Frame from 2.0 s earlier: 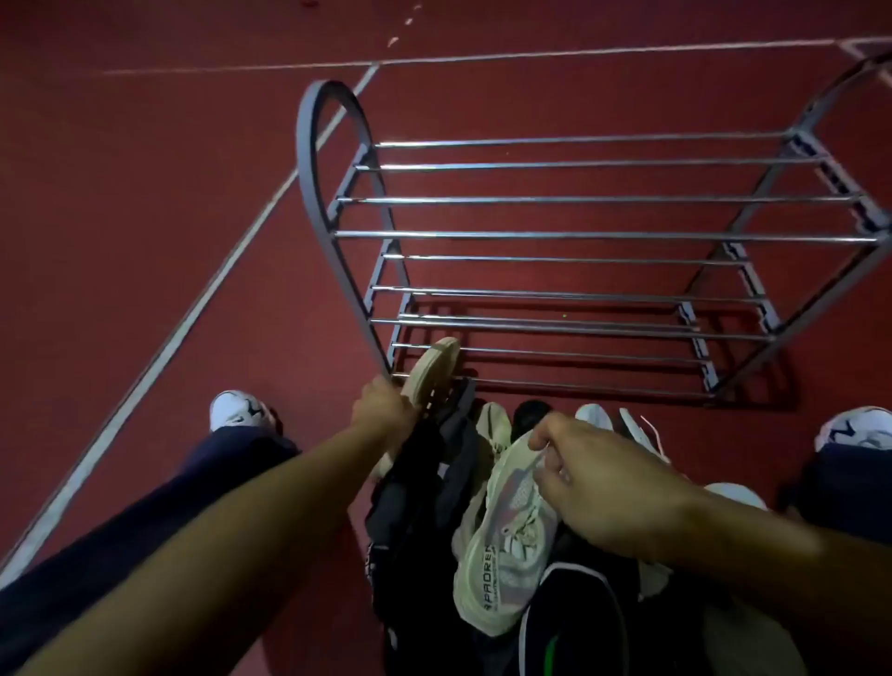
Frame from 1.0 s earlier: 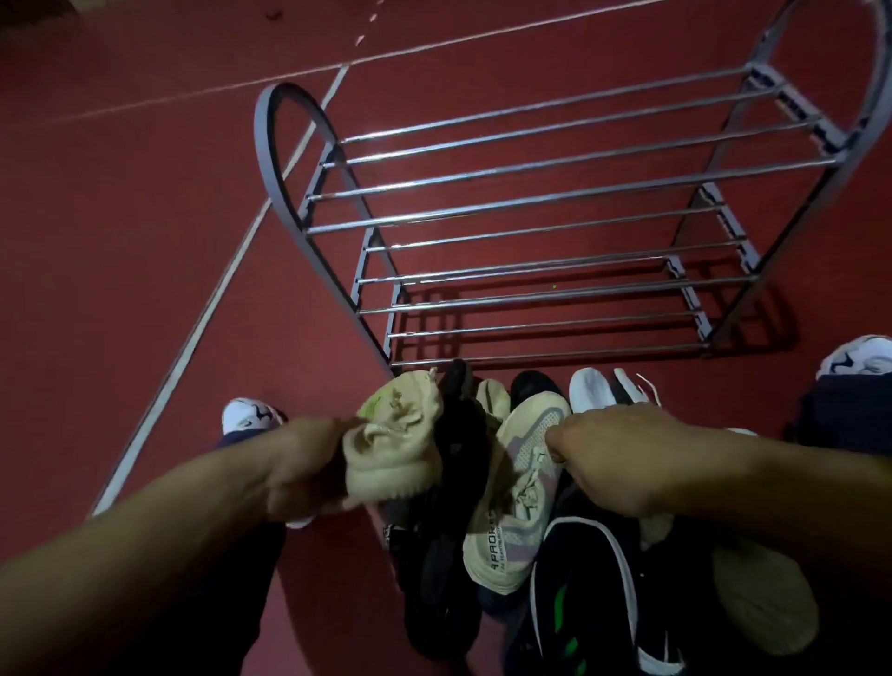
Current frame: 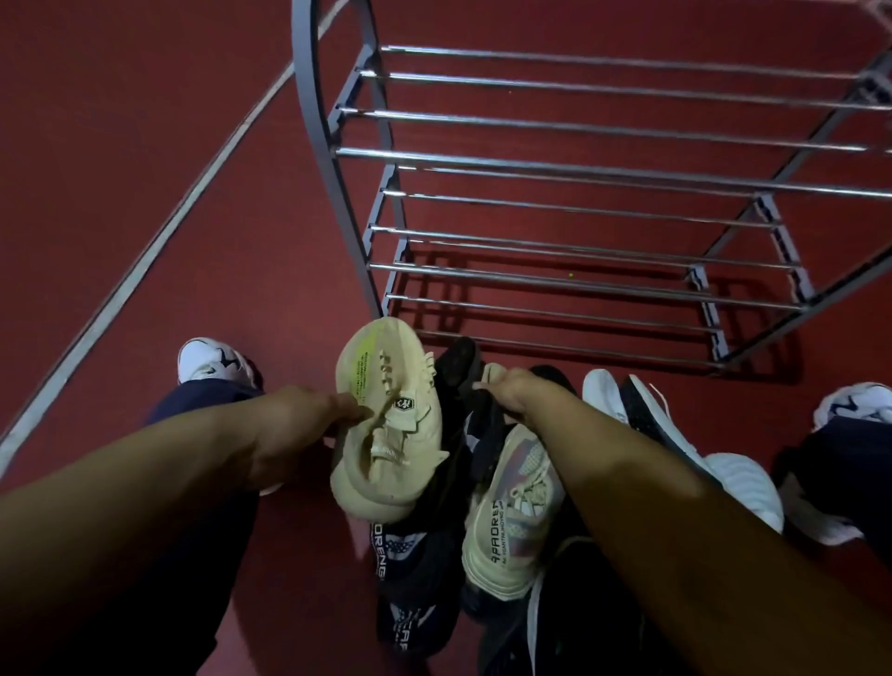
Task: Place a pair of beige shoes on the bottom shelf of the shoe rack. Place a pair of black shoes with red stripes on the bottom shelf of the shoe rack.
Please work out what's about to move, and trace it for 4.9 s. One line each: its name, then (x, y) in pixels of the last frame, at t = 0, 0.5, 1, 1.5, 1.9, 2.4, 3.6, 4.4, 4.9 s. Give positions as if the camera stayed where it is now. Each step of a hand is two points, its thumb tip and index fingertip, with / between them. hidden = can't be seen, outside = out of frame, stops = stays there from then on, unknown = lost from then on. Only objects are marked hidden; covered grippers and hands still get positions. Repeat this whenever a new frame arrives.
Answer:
beige sneaker with lime patch: (387, 418) (371, 406) (377, 416) (419, 510) (423, 514) (414, 398) (425, 274) (434, 291) (434, 291)
beige sneaker with lime patch: (491, 397) (492, 413) (572, 448) (519, 494) (511, 496) (497, 381) (474, 275) (486, 286) (486, 286)
black shoe with red stripe: (460, 404) (460, 404) (460, 404) (460, 404) (460, 404) (460, 404) (460, 404) (469, 385) (524, 458)
left hand: (365, 414)/(363, 437) (356, 385)/(358, 412) (357, 396)/(360, 425) (404, 527)/(402, 545) (412, 600)/(415, 550) (374, 445)/(385, 440) (407, 309)/(404, 291) (486, 436)/(438, 358) (517, 504)/(501, 502)
right hand: (470, 388)/(486, 395) (492, 379)/(505, 400) (487, 313)/(519, 319) (534, 480)/(570, 459) (497, 553)/(535, 510) (505, 428)/(524, 391) (464, 314)/(488, 298) (498, 370)/(511, 334) (570, 383)/(563, 381)

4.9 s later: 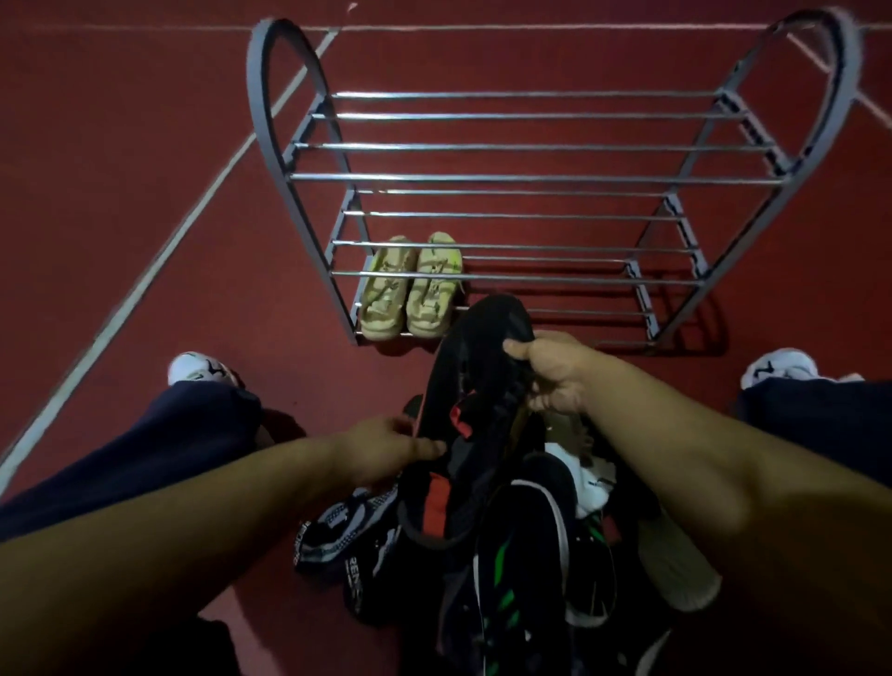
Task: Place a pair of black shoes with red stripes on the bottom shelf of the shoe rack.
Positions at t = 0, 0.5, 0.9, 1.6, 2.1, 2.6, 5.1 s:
black shoe with red stripe: (464, 418) (409, 395) (404, 411) (426, 436) (429, 429) (423, 416) (491, 293)
black shoe with red stripe: hidden hidden hidden (518, 475) (521, 467) (524, 457) (541, 301)
black sneaker with green marks and white sole: (525, 571) (509, 572) (455, 596) (354, 629) stops
left hand: (451, 448)/(443, 452) (391, 394)/(381, 417) (387, 399)/(379, 426) (408, 422)/(397, 449) (410, 420)/(403, 444) (411, 430)/(400, 435) (466, 305)/(463, 306)
right hand: (503, 355)/(498, 354) (512, 502)/(536, 482) (437, 466)/(464, 442) (516, 478)/(540, 455) (475, 487)/(489, 503) (520, 459)/(528, 474) (549, 329)/(547, 314)

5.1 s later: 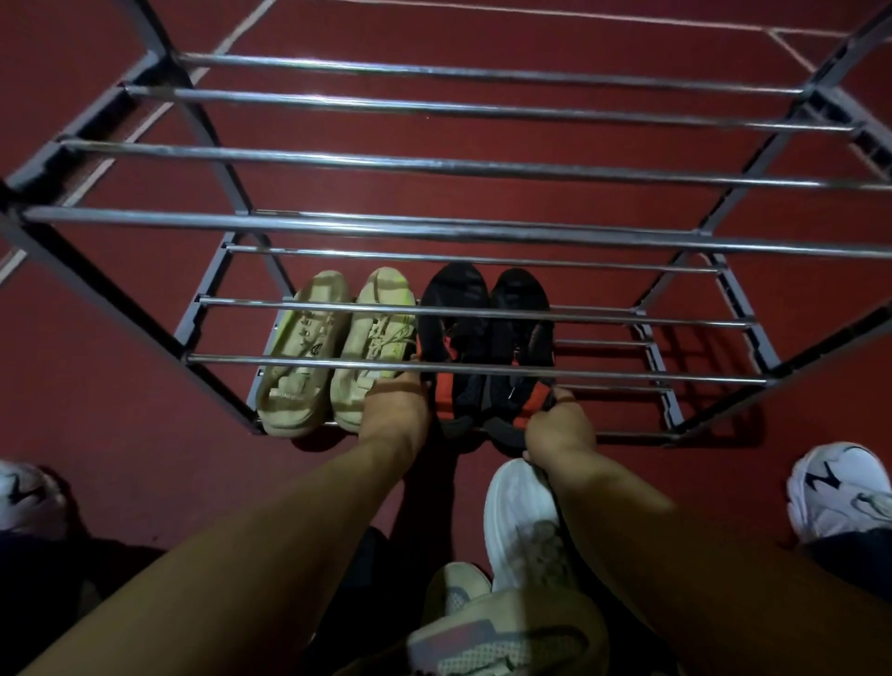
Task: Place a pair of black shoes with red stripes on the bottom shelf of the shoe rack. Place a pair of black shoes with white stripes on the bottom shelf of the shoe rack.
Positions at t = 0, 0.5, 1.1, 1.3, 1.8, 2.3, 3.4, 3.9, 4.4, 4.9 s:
beige sneaker with lettering: (488, 641) (488, 641) (488, 641) (488, 641) (488, 641) (488, 641) (515, 627) (530, 596) (431, 627) (431, 627)
left hand: (417, 384)/(413, 380) (413, 385)/(404, 385) (402, 460)/(396, 442) (410, 580)/(412, 555) outside (306, 637)/(315, 671) outside outside (192, 576)/(260, 609) (366, 662)/outside
right hand: (534, 422)/(530, 393) (537, 414)/(539, 384) (519, 485)/(510, 422) (549, 591)/(526, 525) outside/(578, 624) outside outside outside outside/(361, 670) (531, 669)/(528, 655)

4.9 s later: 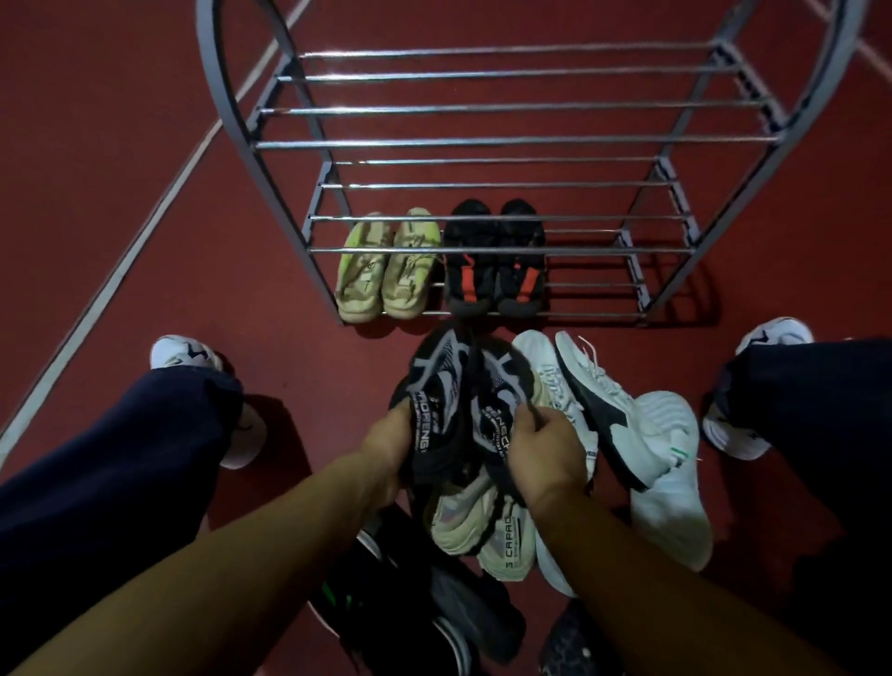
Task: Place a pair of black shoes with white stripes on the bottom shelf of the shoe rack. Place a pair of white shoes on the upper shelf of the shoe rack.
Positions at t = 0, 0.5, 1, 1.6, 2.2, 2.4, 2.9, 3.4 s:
black shoe with white stripes: (439, 404) (451, 417) (509, 334) (586, 268) (588, 260) (588, 258) (590, 261) (588, 273)
black shoe with white stripes: (502, 407) (530, 390) (588, 320) (632, 282) (631, 275) (632, 270) (636, 266) (639, 277)
beige sneaker with lettering: (467, 505) (467, 505) (467, 505) (467, 505) (467, 505) (467, 505) (467, 505) (460, 470)
left hand: (430, 395)/(447, 422) (441, 423)/(439, 421) (489, 370)/(499, 353) (573, 285)/(565, 271) (564, 291)/(560, 273) (587, 327)/(598, 288) (572, 333)/(580, 294) (531, 418)/(511, 406)
right hand: (525, 402)/(526, 410) (544, 410)/(542, 414) (598, 357)/(588, 339) (640, 312)/(645, 309) (629, 314)/(642, 329) (618, 312)/(641, 315) (635, 331)/(637, 315) (561, 436)/(583, 398)

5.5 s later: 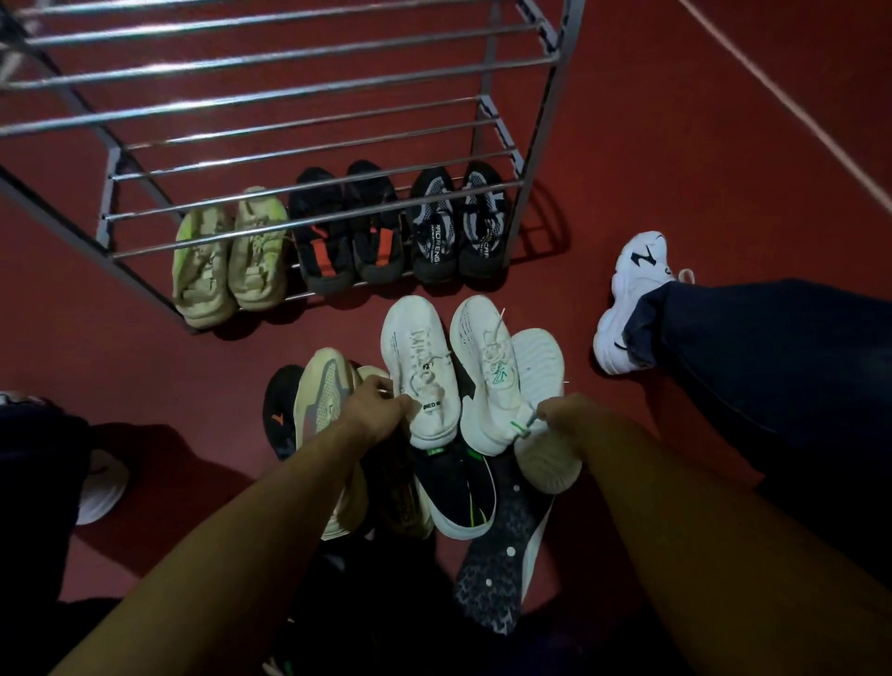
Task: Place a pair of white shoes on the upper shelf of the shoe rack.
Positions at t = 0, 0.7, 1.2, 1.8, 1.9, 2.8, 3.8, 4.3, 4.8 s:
white sneaker: (421, 371) (423, 371) (423, 371) (423, 371) (428, 374) (302, 383) (126, 175) (121, 182) (136, 186)
white sneaker: (542, 410) (468, 381) (432, 361) (474, 342) (468, 352) (396, 350) (251, 156) (211, 171) (217, 174)
left hand: (411, 396)/(394, 389) (398, 371)/(406, 389) (355, 345)/(369, 346) (400, 373)/(391, 390) (418, 380)/(380, 404) (295, 368)/(290, 388) (122, 220)/(131, 228) (125, 221)/(164, 240) (187, 272)/(197, 286)
right hand: (532, 408)/(561, 412) (511, 383)/(510, 372) (557, 318)/(541, 324) (523, 333)/(506, 354) (503, 358)/(509, 376) (431, 343)/(424, 382) (264, 175)/(255, 180) (223, 189)/(228, 187) (234, 185)/(231, 185)

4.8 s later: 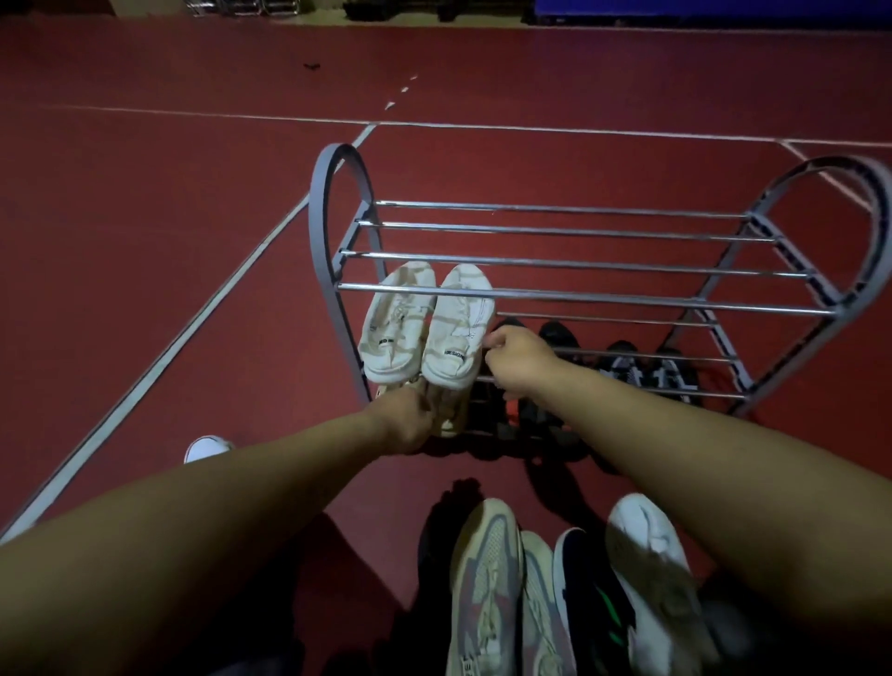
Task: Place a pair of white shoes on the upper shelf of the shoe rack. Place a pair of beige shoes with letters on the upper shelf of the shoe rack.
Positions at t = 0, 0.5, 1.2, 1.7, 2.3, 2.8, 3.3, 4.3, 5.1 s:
beige sneaker with lettering: (485, 592) (485, 592) (485, 592) (485, 592) (512, 595) (496, 600) (490, 592) (399, 567) (404, 575)
beige sneaker with lettering: (545, 610) (545, 610) (545, 610) (545, 610) (545, 610) (545, 610) (531, 638) (473, 557) (465, 563)
black shoe with orange logo: outside outside outside outside outside (411, 671) outside stops
left hand: (431, 412)/(431, 424) (443, 472)/(445, 472) outside (382, 619)/(360, 646) (416, 595)/(378, 584) (390, 594)/(363, 575) (510, 674)/(482, 664) (418, 608)/(401, 625) (435, 648)/(424, 642)
right hand: (493, 351)/(482, 346) (499, 459)/(476, 454) (528, 574)/(510, 567) (433, 669)/(434, 635) (542, 621)/(527, 610) (524, 584)/(519, 548) (527, 599)/(534, 592) (488, 653)/(490, 617) (486, 641)/(513, 617)

